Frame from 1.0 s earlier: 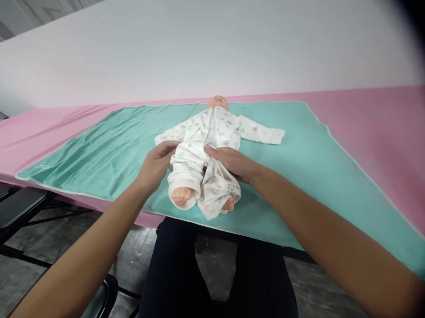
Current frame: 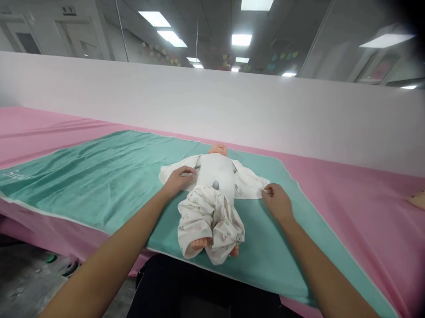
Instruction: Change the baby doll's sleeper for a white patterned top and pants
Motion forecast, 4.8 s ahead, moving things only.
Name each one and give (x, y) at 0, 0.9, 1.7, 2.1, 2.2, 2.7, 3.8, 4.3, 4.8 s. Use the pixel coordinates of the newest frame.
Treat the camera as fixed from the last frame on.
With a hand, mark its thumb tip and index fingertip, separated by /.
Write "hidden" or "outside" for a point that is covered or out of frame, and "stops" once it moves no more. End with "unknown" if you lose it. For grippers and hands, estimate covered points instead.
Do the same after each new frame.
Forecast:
white patterned baby pants: (211, 223) (213, 227) (213, 213) (216, 211) (216, 210) (215, 214) (214, 203) (216, 205) (215, 200)
left hand: (192, 176)/(194, 173) (205, 203)/(213, 202) (200, 182)/(203, 177) (206, 165)/(207, 167) (205, 165)/(208, 169) (213, 172)/(212, 169) unknown
right hand: (262, 193)/(263, 193) (232, 205)/(234, 208) (233, 189)/(225, 179) (231, 169)/(230, 171) (231, 170)/(230, 172) (223, 169)/(223, 172) (234, 172)/(234, 179) (236, 181)/(233, 177) (234, 175)/(233, 177)

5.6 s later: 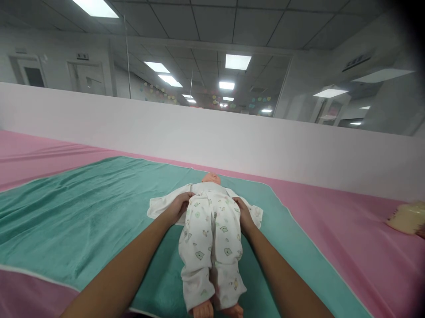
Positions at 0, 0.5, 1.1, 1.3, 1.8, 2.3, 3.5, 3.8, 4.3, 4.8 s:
left hand: (195, 199)/(196, 199) (200, 195)/(196, 198) (196, 190)/(195, 193) (196, 188)/(195, 192) (192, 193)/(195, 191) (182, 192)/(176, 192) (163, 192)/(157, 197) (164, 189)/(159, 191) (182, 196)/(175, 198) (179, 190)/(179, 193)
right hand: (231, 204)/(229, 203) (225, 198)/(226, 202) (221, 193)/(224, 197) (221, 190)/(226, 194) (224, 197)/(227, 198) (248, 206)/(251, 208) (255, 207)/(257, 210) (249, 210)/(251, 208) (245, 207)/(249, 211) (217, 213)/(224, 215)

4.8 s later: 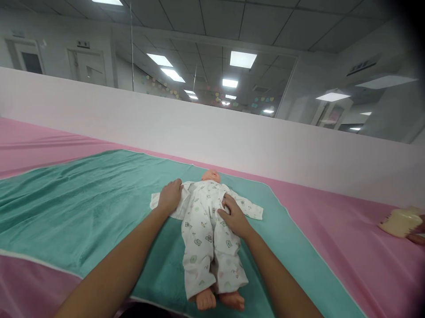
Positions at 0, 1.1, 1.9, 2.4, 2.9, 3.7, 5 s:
left hand: (181, 186)/(181, 188) (190, 200)/(183, 205) (194, 188)/(200, 189) (196, 206)/(195, 209) (188, 221)/(188, 221) (201, 186)/(201, 190) (215, 178)/(215, 179)
right hand: (219, 210)/(226, 212) (212, 195)/(209, 192) (213, 184)/(214, 187) (213, 185)/(214, 190) (211, 188)/(214, 193) (219, 186)/(222, 188) (221, 177)/(218, 183)

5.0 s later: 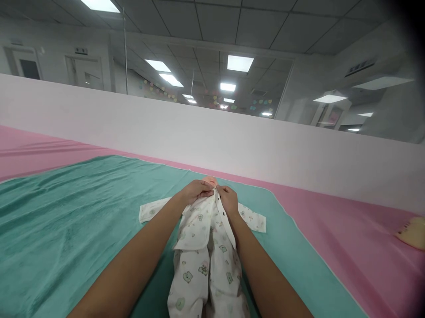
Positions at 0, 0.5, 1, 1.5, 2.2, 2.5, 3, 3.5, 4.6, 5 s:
left hand: (213, 187)/(213, 189) (212, 187)/(212, 190) (214, 191)/(209, 191) (209, 191)/(208, 189) (209, 194)/(209, 194) (209, 195)/(209, 195) (209, 193)/(208, 196) (210, 192)/(206, 198) (207, 192)/(208, 193) (203, 202)/(205, 202)
right hand: (219, 186)/(217, 192) (217, 187)/(215, 194) (211, 192)/(214, 191) (212, 192)/(215, 192) (213, 194)/(216, 194) (212, 196)/(216, 195) (212, 195)/(214, 193) (211, 194)/(214, 195) (215, 194)/(214, 194) (208, 212)/(215, 214)

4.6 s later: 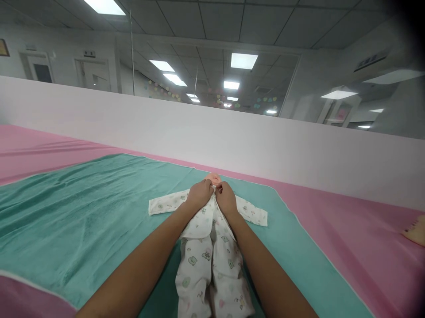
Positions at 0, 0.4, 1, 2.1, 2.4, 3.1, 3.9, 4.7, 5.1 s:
left hand: (210, 187)/(211, 189) (207, 196)/(209, 197) (213, 200)/(211, 202) (212, 197)/(212, 200) (213, 198)/(214, 200) (211, 200)/(211, 196) (213, 200)/(215, 199) (215, 218)/(216, 217) (220, 209)/(217, 208)
right hand: (218, 189)/(217, 189) (212, 205)/(218, 207) (221, 200)/(222, 203) (219, 200)/(217, 200) (218, 201)/(217, 200) (215, 202)/(215, 205) (219, 202)/(218, 199) (224, 217)/(226, 220) (225, 212)/(222, 212)

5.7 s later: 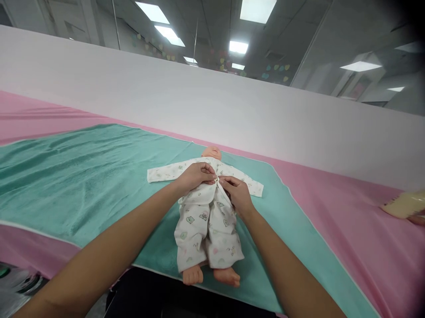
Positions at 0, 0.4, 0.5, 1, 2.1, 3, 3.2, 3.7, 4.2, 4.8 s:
left hand: (218, 177)/(214, 175) (219, 179)/(216, 176) (219, 180)/(218, 176) (214, 180)/(216, 174) (213, 182)/(213, 183) (211, 183)/(212, 185) (210, 183)/(211, 185) (214, 181)/(213, 178) (204, 174)/(214, 170) (207, 171)/(217, 162)
right hand: (221, 181)/(219, 180) (220, 184)/(219, 182) (219, 184)/(219, 182) (220, 183)/(222, 180) (217, 186)/(217, 186) (219, 185)/(217, 185) (219, 185)/(218, 185) (219, 183)/(220, 186) (219, 182)/(219, 184) (222, 178)/(221, 169)

